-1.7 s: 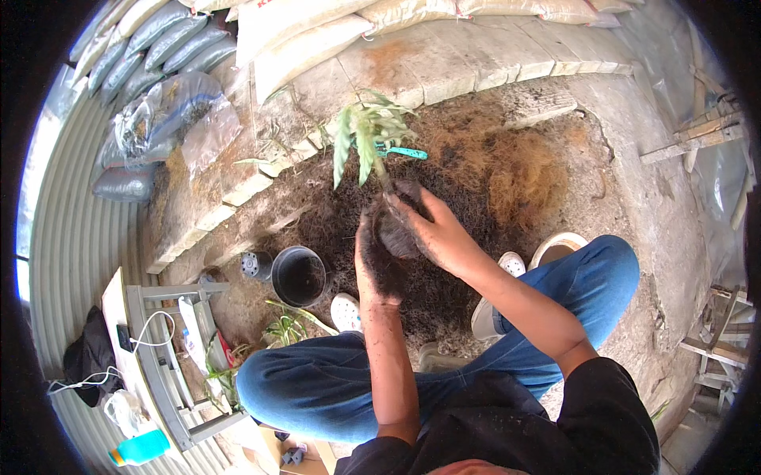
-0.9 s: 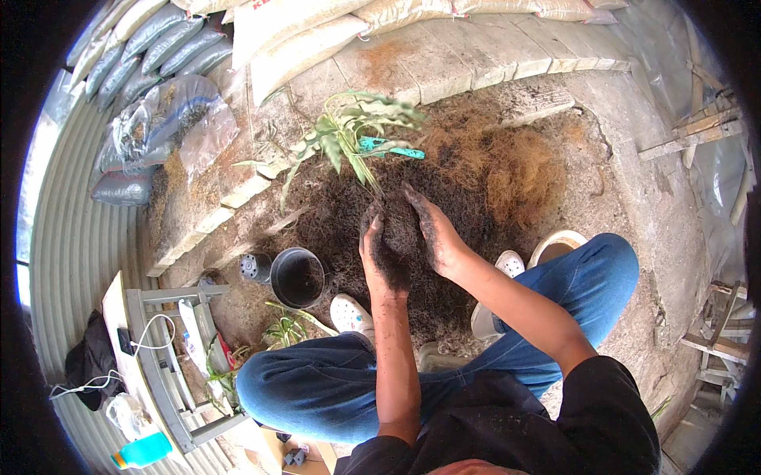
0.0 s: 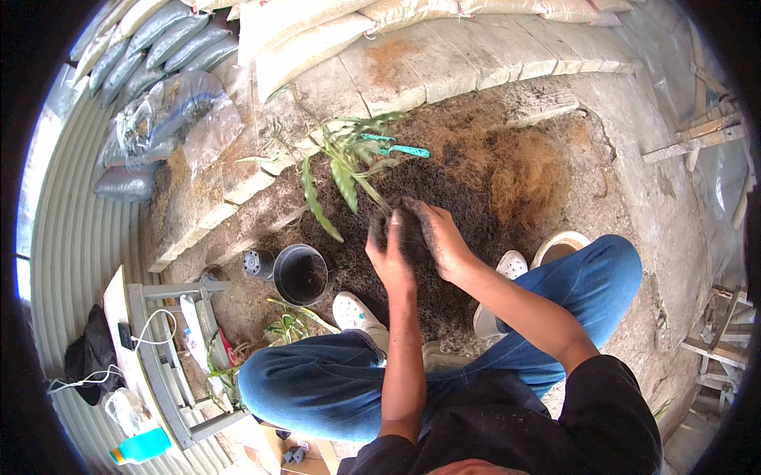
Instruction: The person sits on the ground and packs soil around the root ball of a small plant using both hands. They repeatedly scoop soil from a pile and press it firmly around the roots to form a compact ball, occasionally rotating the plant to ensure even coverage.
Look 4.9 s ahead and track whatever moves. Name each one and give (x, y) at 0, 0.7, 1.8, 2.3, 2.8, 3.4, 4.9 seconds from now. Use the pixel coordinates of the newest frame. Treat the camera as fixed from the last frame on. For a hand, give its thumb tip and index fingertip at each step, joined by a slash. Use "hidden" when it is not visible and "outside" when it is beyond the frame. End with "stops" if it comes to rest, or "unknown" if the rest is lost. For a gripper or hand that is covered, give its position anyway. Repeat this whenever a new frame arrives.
small leafy plant with soil root ball: (408, 232) (387, 238) (352, 255) (353, 257) (352, 254) (379, 242) (381, 224)
left hand: (389, 217)/(393, 205) (361, 234)/(372, 214) (321, 251)/(332, 237) (325, 253)/(335, 239) (327, 250)/(334, 237) (352, 240)/(361, 225) (353, 228)/(373, 210)
right hand: (415, 201)/(398, 208) (382, 247)/(376, 221) (412, 242)/(412, 218) (417, 289)/(408, 272) (427, 195)/(433, 213) (444, 183)/(427, 188) (440, 173)/(422, 170)

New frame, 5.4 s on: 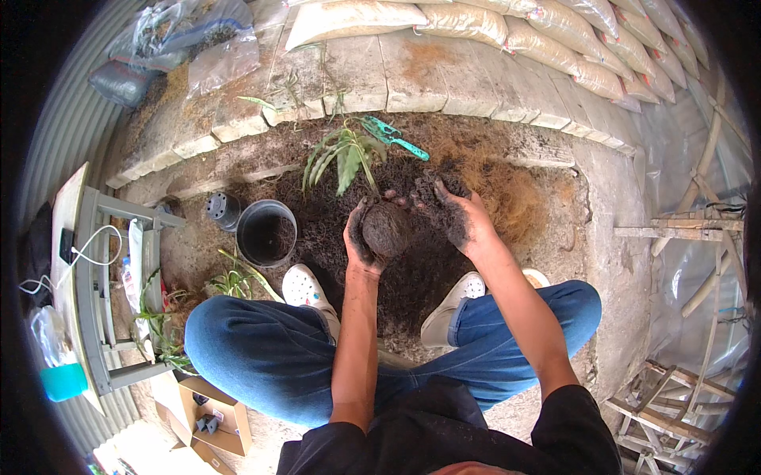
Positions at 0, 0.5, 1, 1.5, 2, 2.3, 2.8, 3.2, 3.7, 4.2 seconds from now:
small leafy plant with soil root ball: (386, 227) (394, 223) (402, 226) (402, 223) (403, 225) (403, 222) (413, 219) (419, 229) (414, 229) (412, 227)
left hand: (356, 203)/(385, 191) (371, 196)/(394, 190) (385, 201)/(406, 195) (370, 198)/(395, 190) (377, 198)/(399, 192) (372, 200)/(396, 191) (392, 199)/(387, 190) (414, 203)/(413, 202) (406, 199)/(406, 197) (407, 203)/(408, 198)
right hand: (442, 186)/(429, 181) (395, 232)/(398, 201) (407, 238)/(406, 210) (413, 245)/(414, 194) (402, 250)/(402, 214) (400, 245)/(402, 204) (432, 195)/(409, 191) (433, 203)/(417, 202) (434, 197)/(410, 197) (430, 199)/(410, 200)

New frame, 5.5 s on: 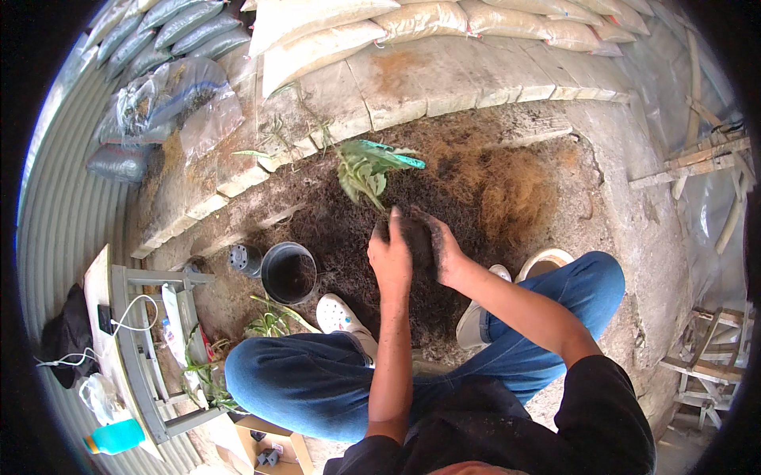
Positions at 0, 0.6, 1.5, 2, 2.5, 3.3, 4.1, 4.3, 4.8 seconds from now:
small leafy plant with soil root ball: (413, 239) (365, 245) (355, 254) (354, 256) (356, 254) (347, 254) (346, 256) (349, 255) (358, 248)
left hand: (388, 212)/(385, 214) (327, 244)/(350, 206) (316, 254)/(334, 219) (317, 257)/(330, 219) (316, 256)/(326, 225) (309, 256)/(325, 212) (308, 260)/(320, 210) (310, 257)/(325, 208) (316, 254)/(334, 208)
right hand: (424, 208)/(400, 216) (397, 233)/(384, 216) (388, 268)/(369, 224) (388, 260)/(370, 221) (389, 270)/(374, 212) (376, 293)/(373, 217) (380, 295)/(364, 225) (383, 289)/(368, 220) (380, 277)/(374, 209)

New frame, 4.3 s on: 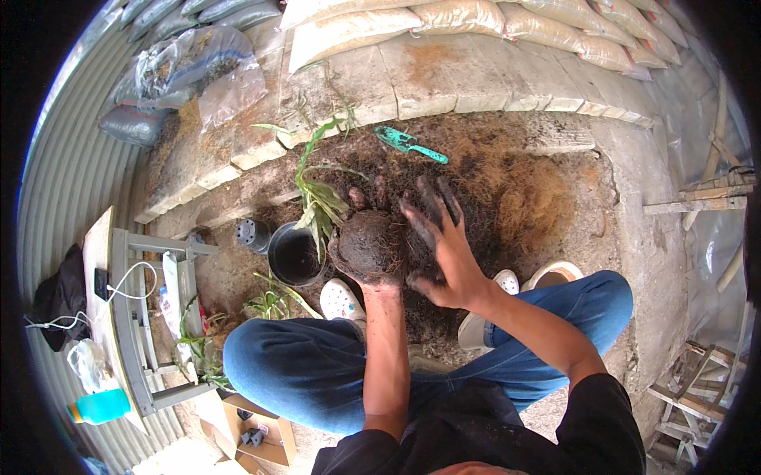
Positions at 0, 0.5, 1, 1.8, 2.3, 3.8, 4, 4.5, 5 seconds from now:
small leafy plant with soil root ball: (371, 242) (380, 236) (397, 235) (437, 234) (435, 227) (415, 226) (420, 230) (427, 235) (417, 228)
left hand: (330, 240)/(350, 190) (337, 237)/(361, 191) (359, 232)/(380, 193) (415, 216)/(408, 208) (394, 211)/(395, 190) (385, 211)/(408, 193) (389, 222)/(407, 205) (397, 214)/(422, 202) (379, 216)/(403, 198)
right hand: (407, 282)/(399, 209) (403, 269)/(405, 198) (404, 265)/(405, 206) (458, 191)/(430, 198) (449, 200)/(431, 201) (428, 214)/(442, 180) (415, 257)/(408, 217) (421, 244)/(421, 223) (416, 238)/(418, 202)

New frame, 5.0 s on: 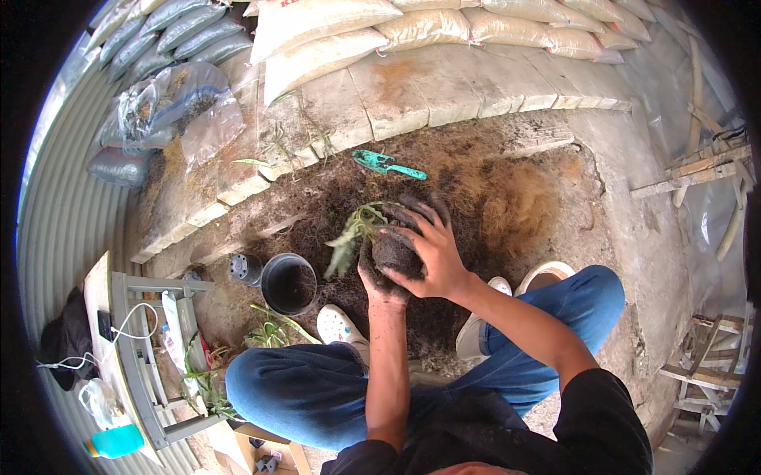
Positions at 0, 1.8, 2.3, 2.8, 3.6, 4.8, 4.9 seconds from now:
small leafy plant with soil root ball: (395, 251) (412, 251) (422, 227) (421, 241) (419, 219) (360, 249) (352, 251)
left hand: (358, 243)/(380, 222) (375, 239)/(396, 233) (354, 233)/(367, 214) (409, 253)/(393, 216) (368, 255)/(363, 235) (330, 247)/(349, 228) (321, 249)/(336, 230)
right hand: (393, 262)/(390, 227) (406, 267)/(404, 250) (438, 202)/(416, 201) (436, 213)/(413, 214) (444, 199)/(409, 199) (400, 218)/(411, 195) (409, 220)/(425, 209)

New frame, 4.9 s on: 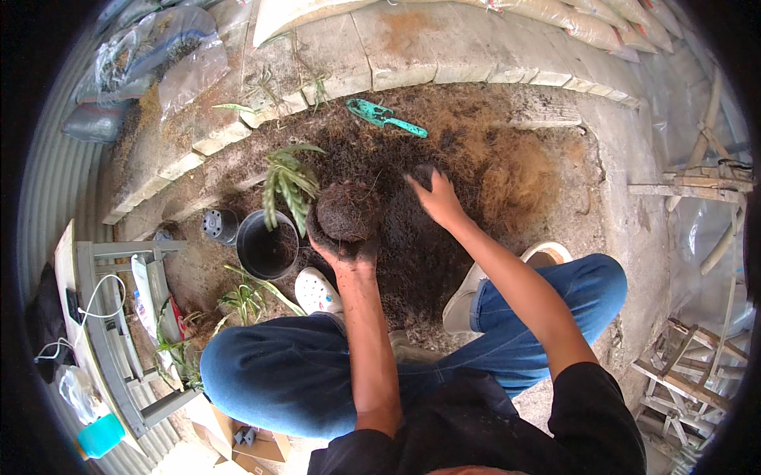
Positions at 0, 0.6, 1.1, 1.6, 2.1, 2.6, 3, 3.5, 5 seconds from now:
small leafy plant with soil root ball: (346, 211) (339, 221) (338, 224) (338, 224) (360, 220) (385, 217) (393, 213) stops
left hand: (310, 208)/(329, 186) (309, 220)/(323, 201) (309, 224)/(323, 204) (309, 223)/(323, 204) (322, 210)/(350, 186) (346, 200)/(370, 181) (358, 196)/(375, 182) (354, 197)/(374, 186) (343, 196)/(367, 173)
right hand: (409, 180)/(426, 170) (411, 262)/(433, 242) (368, 264)/(372, 231) (396, 255)/(399, 241) (426, 156)/(410, 159) (454, 168)/(433, 164) (459, 165)/(439, 158) (464, 162)/(432, 154) (403, 226)/(403, 173)

